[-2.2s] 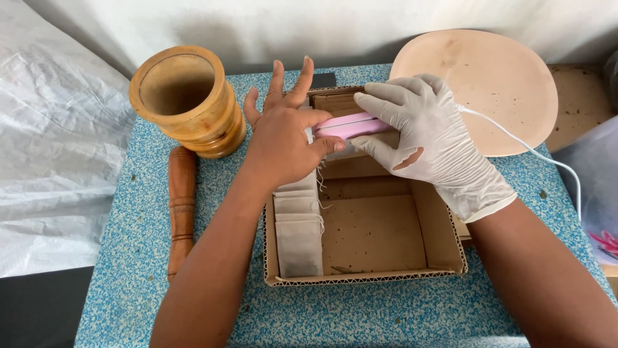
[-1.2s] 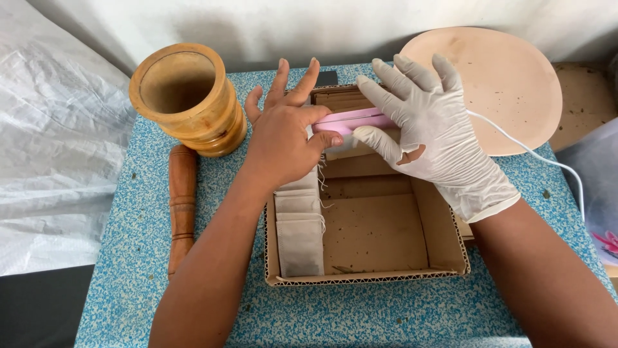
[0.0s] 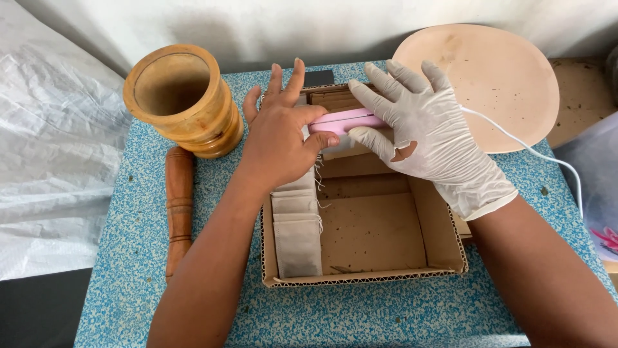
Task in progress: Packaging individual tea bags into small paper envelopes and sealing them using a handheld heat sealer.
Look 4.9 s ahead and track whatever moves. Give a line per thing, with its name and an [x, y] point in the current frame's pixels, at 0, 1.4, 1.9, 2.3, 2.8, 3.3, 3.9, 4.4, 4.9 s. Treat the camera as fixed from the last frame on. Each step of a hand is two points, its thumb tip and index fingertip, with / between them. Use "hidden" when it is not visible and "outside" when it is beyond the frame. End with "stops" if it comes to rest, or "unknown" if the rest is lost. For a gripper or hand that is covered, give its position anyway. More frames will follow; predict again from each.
right hand: [355, 138]/[354, 87] [363, 133]/[376, 118] [360, 128]/[378, 118] [363, 128]/[376, 116] [365, 127]/[378, 117] [359, 131]/[377, 116] [363, 128]/[376, 116] stops

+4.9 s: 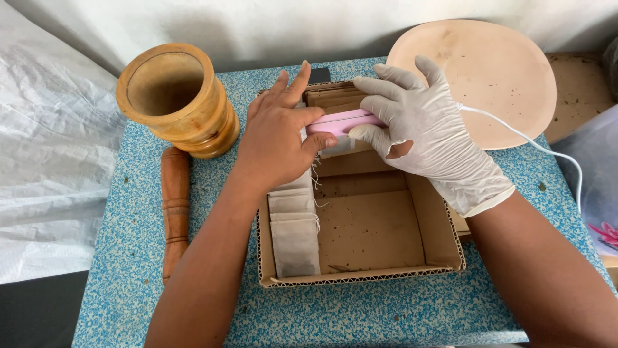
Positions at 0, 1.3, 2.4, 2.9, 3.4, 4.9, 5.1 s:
pink handheld heat sealer: [357, 121] [357, 120] [357, 120] [356, 121] [358, 121] [534, 138] [560, 176]
left hand: [333, 139]/[325, 120] [333, 139]/[325, 120] [334, 139]/[326, 120] [335, 139]/[326, 122] [334, 137]/[326, 123] [498, 156]/[519, 122] [523, 172]/[520, 160]
right hand: [359, 127]/[371, 113] [365, 128]/[371, 115] [368, 127]/[371, 114] [365, 125]/[368, 116] [372, 122]/[372, 120] [507, 154]/[539, 123] [530, 181]/[561, 194]

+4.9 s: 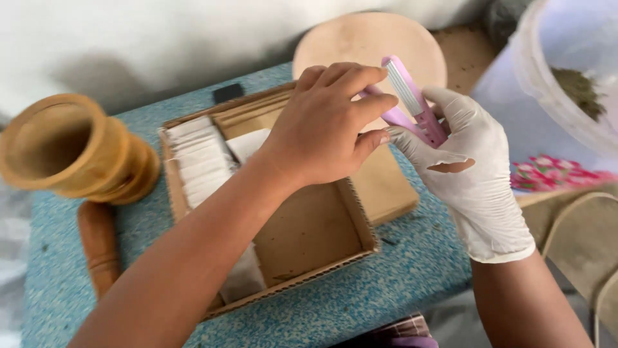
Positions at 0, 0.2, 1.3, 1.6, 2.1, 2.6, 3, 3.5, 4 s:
pink handheld heat sealer: [413, 114] [447, 141] [449, 164] [444, 179] stops
small brown paper envelope: [384, 186] [384, 186] [382, 198] [426, 160] [272, 100] [228, 141] [206, 127] [204, 149] [234, 138]
left hand: [384, 138]/[391, 104] [414, 146]/[411, 135] [382, 151]/[390, 167] [419, 128]/[416, 140] [240, 85]/[238, 85] [221, 136]/[214, 99] [205, 121]/[193, 109] [199, 129]/[134, 63] [259, 187]/[219, 94]
right hand: [393, 134]/[412, 100] [424, 152]/[451, 158] [412, 187]/[418, 160] [421, 174]/[424, 143] [317, 130]/[310, 93] [259, 104]/[255, 101] [237, 125]/[239, 75] [249, 136]/[218, 94] [252, 104]/[260, 57]

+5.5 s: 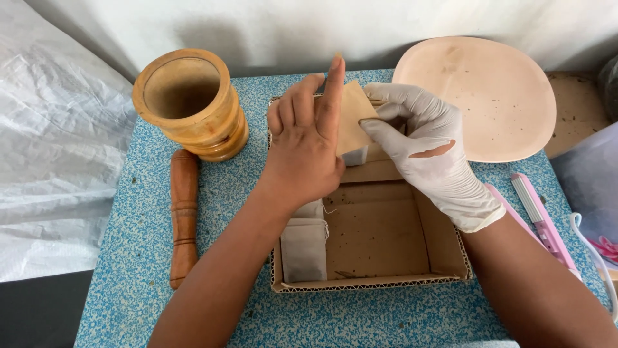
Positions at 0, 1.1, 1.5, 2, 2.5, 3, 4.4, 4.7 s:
small brown paper envelope: [346, 120] [343, 115] [344, 115] [347, 122] [355, 112] [363, 111] [364, 111] [367, 117]
left hand: [331, 154]/[333, 72] [349, 147]/[359, 94] [344, 146]/[360, 95] [350, 157]/[361, 80] [356, 148]/[344, 73] [360, 154]/[347, 75] [357, 153]/[335, 72] [375, 177]/[342, 84]
right hand: [371, 120]/[360, 93] [364, 122]/[374, 111] [362, 127]/[371, 113] [367, 120]/[370, 117] [377, 117]/[371, 107] [369, 116]/[382, 131] [379, 108]/[373, 116] [374, 113]/[383, 126]

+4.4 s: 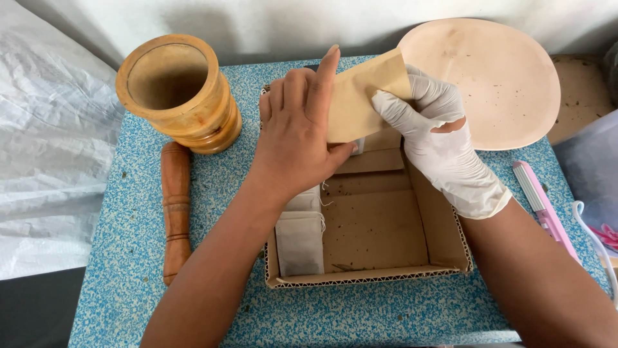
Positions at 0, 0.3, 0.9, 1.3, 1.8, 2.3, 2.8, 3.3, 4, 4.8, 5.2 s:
small brown paper envelope: [361, 99] [364, 105] [357, 132] [355, 136] [347, 133] [343, 128] [340, 120] [340, 125] [342, 132] stops
white tea bag: [357, 147] hidden hidden hidden hidden hidden hidden hidden hidden hidden [362, 111]
left hand: [355, 144]/[330, 57] [373, 168]/[338, 70] [386, 186]/[354, 78] [380, 170]/[347, 79] [378, 162]/[352, 73] [373, 148]/[341, 72] [362, 140]/[331, 83] [367, 143]/[336, 87] [369, 150]/[339, 96] [368, 155]/[344, 106] [369, 159]/[349, 106]
right hand: [376, 95]/[370, 103] [371, 100]/[382, 114] [361, 126]/[361, 139] [344, 150]/[363, 149] [363, 133]/[355, 138] [362, 121]/[348, 116] [367, 116]/[347, 100] [378, 127]/[366, 127] [373, 131]/[363, 114] [372, 137]/[361, 123] [369, 137]/[344, 108]

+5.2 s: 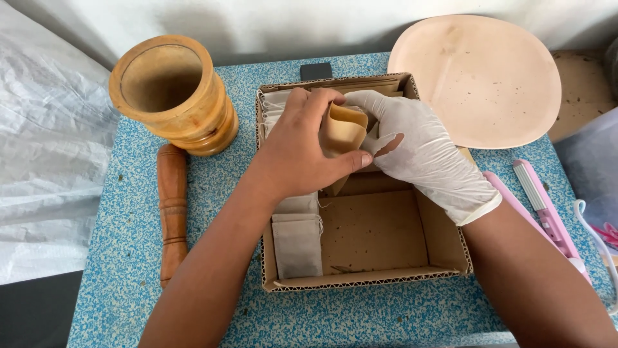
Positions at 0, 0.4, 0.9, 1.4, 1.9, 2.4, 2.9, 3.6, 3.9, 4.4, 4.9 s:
small brown paper envelope: [343, 134] [343, 138] [343, 146] [342, 145] [342, 149] [343, 147] [343, 138] stops
white tea bag: [359, 110] [364, 116] [362, 129] [359, 122] [364, 124] [366, 126] [365, 103] [377, 82] [366, 86] [356, 85] [355, 87]
left hand: [367, 159]/[346, 105] [367, 163]/[348, 117] [368, 175]/[342, 133] [368, 172]/[342, 129] [368, 176]/[345, 126] [367, 175]/[345, 132] [367, 165]/[341, 103] [370, 177]/[345, 114] [371, 177]/[351, 109] [372, 173]/[349, 110] [375, 170]/[326, 83]
right hand: [366, 136]/[341, 107] [360, 138]/[346, 111] [372, 153]/[357, 80] [364, 155]/[346, 84] [364, 146]/[356, 75] [363, 142]/[334, 95] [394, 103]/[377, 96] [408, 65]/[439, 11] [390, 75]/[418, 23] [364, 98]/[395, 32] [363, 110]/[392, 33]

